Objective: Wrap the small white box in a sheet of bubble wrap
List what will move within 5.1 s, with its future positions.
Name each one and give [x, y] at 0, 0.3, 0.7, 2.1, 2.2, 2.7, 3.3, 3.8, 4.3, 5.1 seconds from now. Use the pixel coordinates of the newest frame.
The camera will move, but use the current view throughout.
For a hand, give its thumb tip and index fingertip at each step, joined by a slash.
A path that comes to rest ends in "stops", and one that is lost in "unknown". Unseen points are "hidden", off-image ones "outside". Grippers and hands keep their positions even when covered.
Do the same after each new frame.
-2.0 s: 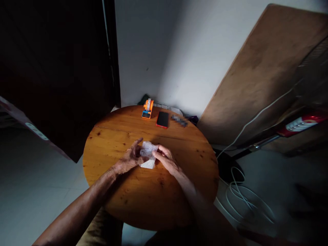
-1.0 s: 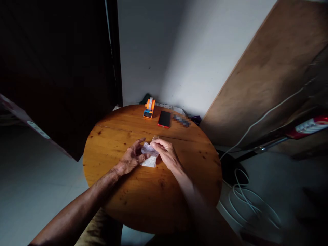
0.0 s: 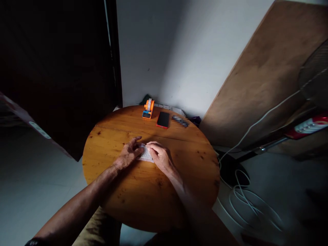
left hand: [145, 149]/[142, 137] [145, 147]/[143, 138] [145, 147]/[143, 139] [145, 148]/[143, 136] [145, 148]/[143, 136] [139, 143]/[136, 135] [145, 148]/[143, 137] [145, 148]/[144, 139] [145, 148]/[144, 140] [144, 147]/[142, 137]
right hand: [150, 147]/[143, 148] [149, 149]/[143, 150] [152, 148]/[148, 151] [152, 148]/[149, 143] [155, 146]/[151, 141] [154, 155]/[148, 143] [152, 146]/[148, 148] [150, 146]/[148, 150] [150, 149]/[148, 153] [152, 154]/[148, 145]

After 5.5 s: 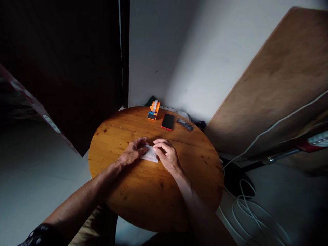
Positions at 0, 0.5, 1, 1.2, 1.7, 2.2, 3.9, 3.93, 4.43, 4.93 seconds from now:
left hand: [150, 149]/[148, 139] [149, 149]/[148, 141] [150, 148]/[148, 141] [150, 148]/[148, 140] [149, 147]/[147, 140] [141, 139]/[138, 135] [150, 156]/[151, 141] [150, 156]/[151, 141] [154, 163]/[154, 142] [153, 157]/[154, 148]
right hand: [155, 147]/[153, 149] [153, 149]/[150, 154] [155, 150]/[151, 153] [160, 146]/[155, 149] [156, 148]/[150, 147] [163, 142]/[163, 142] [155, 148]/[153, 150] [155, 147]/[154, 149] [165, 141]/[164, 143] [172, 137]/[169, 137]

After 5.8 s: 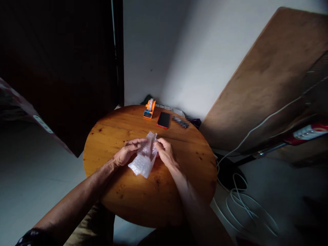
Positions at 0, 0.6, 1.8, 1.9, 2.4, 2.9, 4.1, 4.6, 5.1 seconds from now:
sheet of bubble wrap: [145, 157] [147, 146] [142, 156] [141, 156] [145, 158] [142, 158] [137, 155] [144, 156] [144, 156]
small white box: hidden hidden [145, 154] [145, 154] [145, 154] [146, 152] [179, 148] stops
left hand: [141, 146]/[147, 140] [136, 144]/[134, 134] [140, 184]/[144, 186] [141, 187]/[147, 188] [142, 163]/[143, 150] [148, 175]/[141, 144] unknown
right hand: [154, 141]/[155, 145] [163, 136]/[162, 139] [159, 142]/[162, 135] [160, 143]/[161, 135] [161, 143]/[163, 134] [147, 157]/[145, 145] [128, 155]/[129, 156] [153, 153]/[153, 146] [153, 153]/[154, 146]

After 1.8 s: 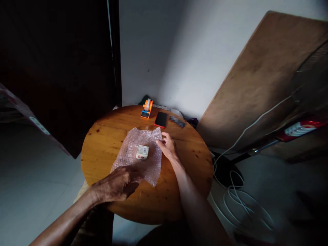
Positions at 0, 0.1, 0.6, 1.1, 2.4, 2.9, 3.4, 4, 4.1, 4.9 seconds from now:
small white box: [142, 152] [142, 152] [142, 152] [143, 150] [176, 146] stops
left hand: [138, 182]/[141, 184] [139, 184]/[144, 185] [139, 161]/[140, 149] [146, 173]/[139, 143] unknown
right hand: [157, 141]/[159, 134] [157, 142]/[159, 134] [158, 141]/[160, 133] [145, 155]/[142, 144] [125, 154]/[127, 155] [150, 152]/[151, 145] [150, 151]/[152, 145] [151, 151]/[152, 145] [151, 151]/[152, 144] [155, 154]/[155, 146]

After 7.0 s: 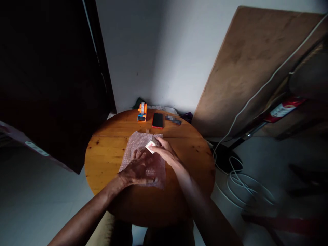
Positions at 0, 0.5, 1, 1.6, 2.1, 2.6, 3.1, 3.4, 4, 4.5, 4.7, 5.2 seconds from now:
sheet of bubble wrap: [144, 159] [144, 159] [144, 159] [144, 159] [144, 159] [145, 159] [146, 147] [147, 147] [146, 147] [145, 147] stops
small white box: [152, 146] [151, 149] [146, 153] [145, 153] [145, 153] [145, 154] hidden hidden hidden hidden hidden hidden
left hand: [155, 177]/[156, 154] [144, 174]/[138, 150] [143, 173]/[138, 149] [141, 171]/[138, 149] [131, 186]/[136, 177] [135, 177]/[136, 179] [136, 149]/[137, 148] [138, 147]/[141, 142] [143, 148]/[140, 150] stops
right hand: [151, 147]/[151, 144] [152, 155]/[150, 146] [148, 160]/[144, 147] [147, 161]/[143, 150] [149, 161]/[144, 147] [149, 159]/[145, 146] [152, 154]/[152, 141] [149, 152]/[150, 145] [151, 149]/[151, 147] [152, 148]/[149, 147] [146, 154]/[146, 153] [144, 157]/[143, 152]

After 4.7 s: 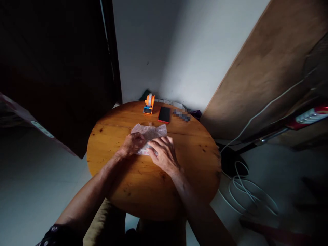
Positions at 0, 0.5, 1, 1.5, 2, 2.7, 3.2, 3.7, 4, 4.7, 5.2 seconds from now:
sheet of bubble wrap: [148, 139] [146, 139] [143, 140] [143, 140] [148, 137] [152, 139] [156, 142] stops
left hand: [146, 141]/[143, 142] [146, 141]/[143, 142] [132, 143]/[128, 142] [136, 145]/[130, 147] [145, 142]/[142, 143] [146, 146]/[148, 145] [146, 144]/[149, 144] unknown
right hand: [149, 147]/[148, 147] [147, 150]/[146, 145] [146, 149]/[145, 146] [146, 149]/[141, 142] [145, 148]/[141, 144] [147, 149]/[147, 138] [165, 139]/[166, 135] [160, 140]/[165, 132] [159, 145]/[162, 134] [155, 139]/[156, 132] [158, 140]/[160, 134]

